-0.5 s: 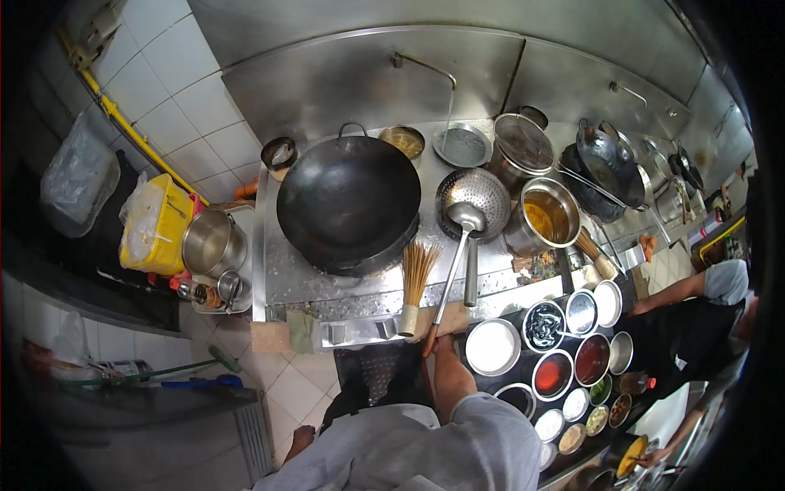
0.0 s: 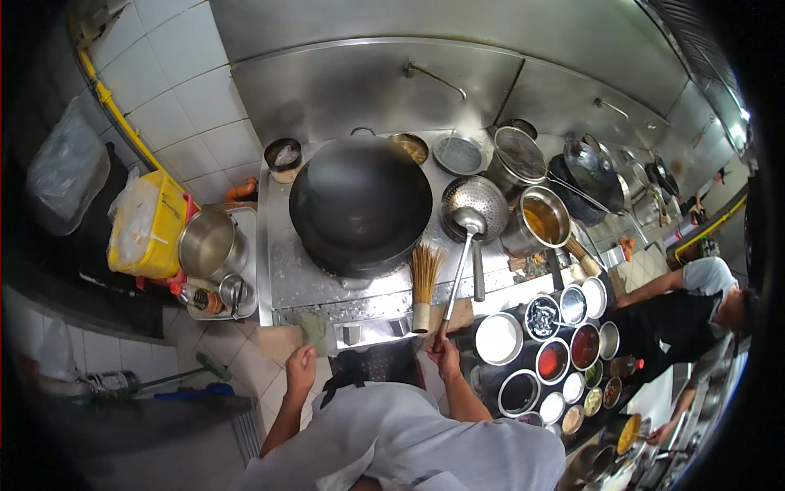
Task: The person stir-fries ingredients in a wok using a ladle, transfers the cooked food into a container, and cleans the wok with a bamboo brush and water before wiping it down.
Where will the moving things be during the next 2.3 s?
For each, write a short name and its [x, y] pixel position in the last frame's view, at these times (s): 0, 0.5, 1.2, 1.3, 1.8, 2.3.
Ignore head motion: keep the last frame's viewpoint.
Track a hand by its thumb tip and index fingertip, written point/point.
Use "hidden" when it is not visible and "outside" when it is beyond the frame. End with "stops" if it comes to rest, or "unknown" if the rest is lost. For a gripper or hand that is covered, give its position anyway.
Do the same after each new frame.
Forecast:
long-handled steel ladle: [462, 260] [467, 188] [557, 218] [563, 239] [554, 247] [559, 246]
left hand: [311, 352]/[311, 348] [318, 329]/[319, 321] [369, 271]/[366, 262] stops
right hand: [447, 337]/[438, 339] [441, 272]/[443, 265] [540, 291]/[552, 270] [551, 296]/[557, 275] [560, 283]/[562, 285] [588, 285]/[592, 289]

